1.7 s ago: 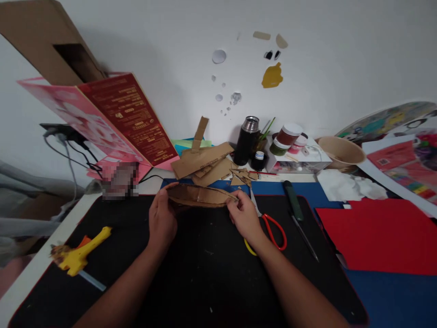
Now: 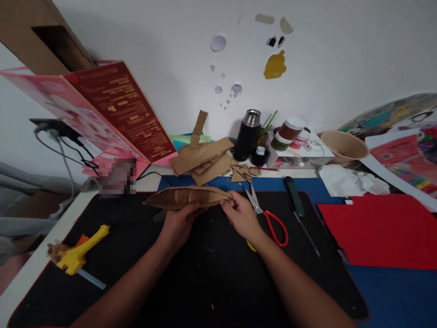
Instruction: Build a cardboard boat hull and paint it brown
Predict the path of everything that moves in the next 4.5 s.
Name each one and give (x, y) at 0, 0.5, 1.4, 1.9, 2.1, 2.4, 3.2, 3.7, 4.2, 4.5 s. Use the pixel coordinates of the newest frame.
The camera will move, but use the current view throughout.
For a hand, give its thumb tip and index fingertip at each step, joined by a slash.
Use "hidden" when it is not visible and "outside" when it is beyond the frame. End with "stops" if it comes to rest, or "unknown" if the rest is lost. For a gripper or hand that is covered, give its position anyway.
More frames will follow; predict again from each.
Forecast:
cardboard boat hull: (186, 198) (186, 192) (209, 208) (209, 204) (209, 204) (210, 204) (210, 204) (207, 204) (221, 223) (223, 226)
left hand: (202, 201)/(196, 191) (192, 196)/(188, 188) (206, 207)/(206, 188) (204, 203)/(209, 195) (205, 202)/(210, 196) (206, 202)/(211, 195) (208, 206)/(210, 195) (205, 206)/(206, 190) (221, 221)/(227, 209) (224, 226)/(231, 213)
right hand: (219, 200)/(222, 205) (210, 212)/(210, 209) (215, 201)/(216, 215) (213, 201)/(215, 215) (213, 202)/(215, 215) (214, 201)/(217, 215) (215, 200)/(218, 214) (220, 196)/(217, 212) (239, 187)/(218, 189) (239, 184)/(218, 192)

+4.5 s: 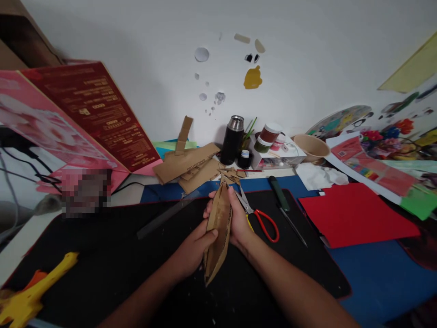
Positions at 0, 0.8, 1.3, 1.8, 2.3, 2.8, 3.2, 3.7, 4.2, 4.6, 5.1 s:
cardboard boat hull: (218, 231) (223, 224) (223, 226) (224, 220) (225, 213) (223, 214) (222, 214) (222, 213) (222, 212) (222, 213) (220, 217)
left hand: (219, 229)/(224, 217) (220, 227)/(227, 222) (222, 250)/(229, 245) (222, 236)/(225, 237) (228, 237)/(228, 231) (227, 243)/(227, 237) (226, 242)/(226, 235) (226, 238)/(226, 235) (229, 252)/(227, 222) (231, 252)/(228, 224) (223, 227)/(225, 231)
right hand: (231, 185)/(210, 196) (231, 183)/(219, 190) (232, 186)/(219, 192) (232, 183)/(218, 187) (232, 183)/(213, 190) (228, 187)/(210, 194) (226, 188)/(209, 192) (224, 187)/(207, 192) (224, 187)/(208, 192) (224, 186)/(208, 192) (222, 188)/(206, 194)

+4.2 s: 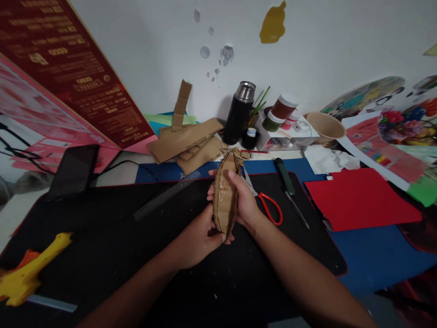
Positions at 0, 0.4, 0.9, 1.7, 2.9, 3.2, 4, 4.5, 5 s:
cardboard boat hull: (226, 196) (226, 197) (223, 200) (221, 200) (215, 209) stops
left hand: (232, 236)/(230, 206) (234, 237)/(232, 207) (226, 211)/(227, 214) (215, 210)/(220, 200) (216, 199)/(220, 205) (216, 200)/(216, 210) (216, 201)/(218, 208) (218, 203)/(217, 214) (220, 202)/(218, 211)
right hand: (229, 169)/(210, 173) (229, 167)/(210, 174) (227, 170)/(208, 176) (225, 170)/(210, 177) (220, 174)/(213, 175) (220, 175)/(213, 177) (233, 168)/(220, 173) (233, 166)/(220, 175) (220, 176)/(217, 174)

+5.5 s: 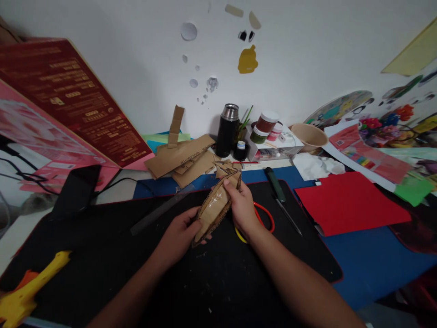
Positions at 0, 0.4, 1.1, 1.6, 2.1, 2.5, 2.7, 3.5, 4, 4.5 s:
cardboard boat hull: (216, 208) (214, 209) (211, 208) (210, 216) (211, 216) (207, 222) (209, 222) (202, 227) (203, 225) (207, 225)
left hand: (208, 220)/(212, 215) (209, 223)/(214, 218) (208, 212)/(210, 219) (209, 213)/(212, 222) (211, 216)/(215, 218) (210, 214)/(213, 219) (209, 214)/(213, 210) (205, 208)/(209, 211) unknown
right hand: (225, 179)/(222, 176) (222, 180)/(219, 177) (215, 183)/(211, 183) (211, 187)/(204, 188) (213, 185)/(200, 189) (208, 191)/(195, 195) (206, 189)/(194, 196) (198, 204)/(191, 208) (196, 201)/(192, 205) (199, 196)/(192, 194)

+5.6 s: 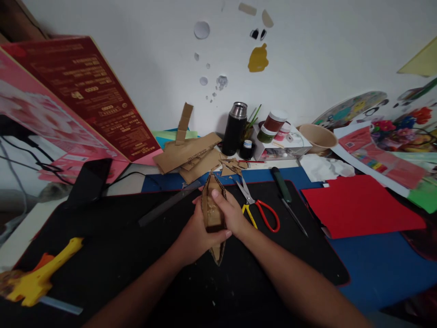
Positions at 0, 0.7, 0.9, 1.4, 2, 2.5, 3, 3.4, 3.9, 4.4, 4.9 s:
cardboard boat hull: (215, 218) (214, 230) (216, 230) (220, 226) (222, 214) (219, 213) (220, 214) (217, 206) (214, 200) stops
left hand: (230, 231)/(214, 191) (225, 242)/(225, 207) (227, 242)/(227, 211) (207, 201)/(234, 220) (218, 222)/(231, 214) (219, 221)/(230, 218) (220, 223)/(229, 222) (220, 214)/(222, 209) (219, 217)/(219, 202) (222, 221)/(222, 202) (218, 224)/(222, 203)
right hand: (213, 189)/(201, 193) (220, 187)/(203, 194) (218, 186)/(205, 195) (227, 179)/(215, 188) (232, 173)/(215, 178) (228, 175)/(212, 178) (227, 176)/(210, 179) (222, 176)/(209, 183) (215, 182)/(206, 192) (221, 180)/(216, 190) (218, 183)/(215, 190)

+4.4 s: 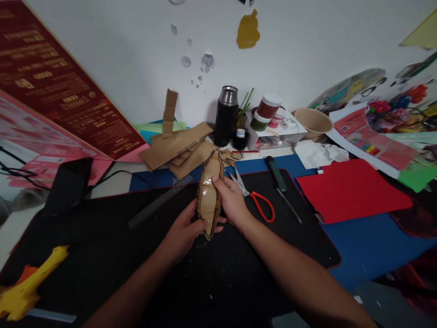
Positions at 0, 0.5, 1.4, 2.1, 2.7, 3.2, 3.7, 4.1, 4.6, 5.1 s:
cardboard boat hull: (210, 194) (208, 195) (218, 181) (198, 185) (172, 195) (183, 213) (185, 212) (184, 214) (187, 221) (188, 222)
left hand: (215, 218)/(216, 198) (211, 221)/(215, 198) (204, 201)/(201, 195) (171, 184)/(167, 184) (141, 185)/(147, 184) (151, 181)/(162, 180) (166, 180)/(169, 180) (169, 181)/(171, 186) (174, 184)/(176, 187) (174, 189)/(173, 187)
right hand: (212, 175)/(209, 185) (210, 179)/(208, 185) (222, 171)/(216, 173) (214, 174)/(211, 176) (199, 195)/(191, 187) (193, 199)/(186, 195) (186, 212)/(179, 197) (184, 217)/(179, 198) (181, 218)/(172, 207) (179, 223)/(175, 215)

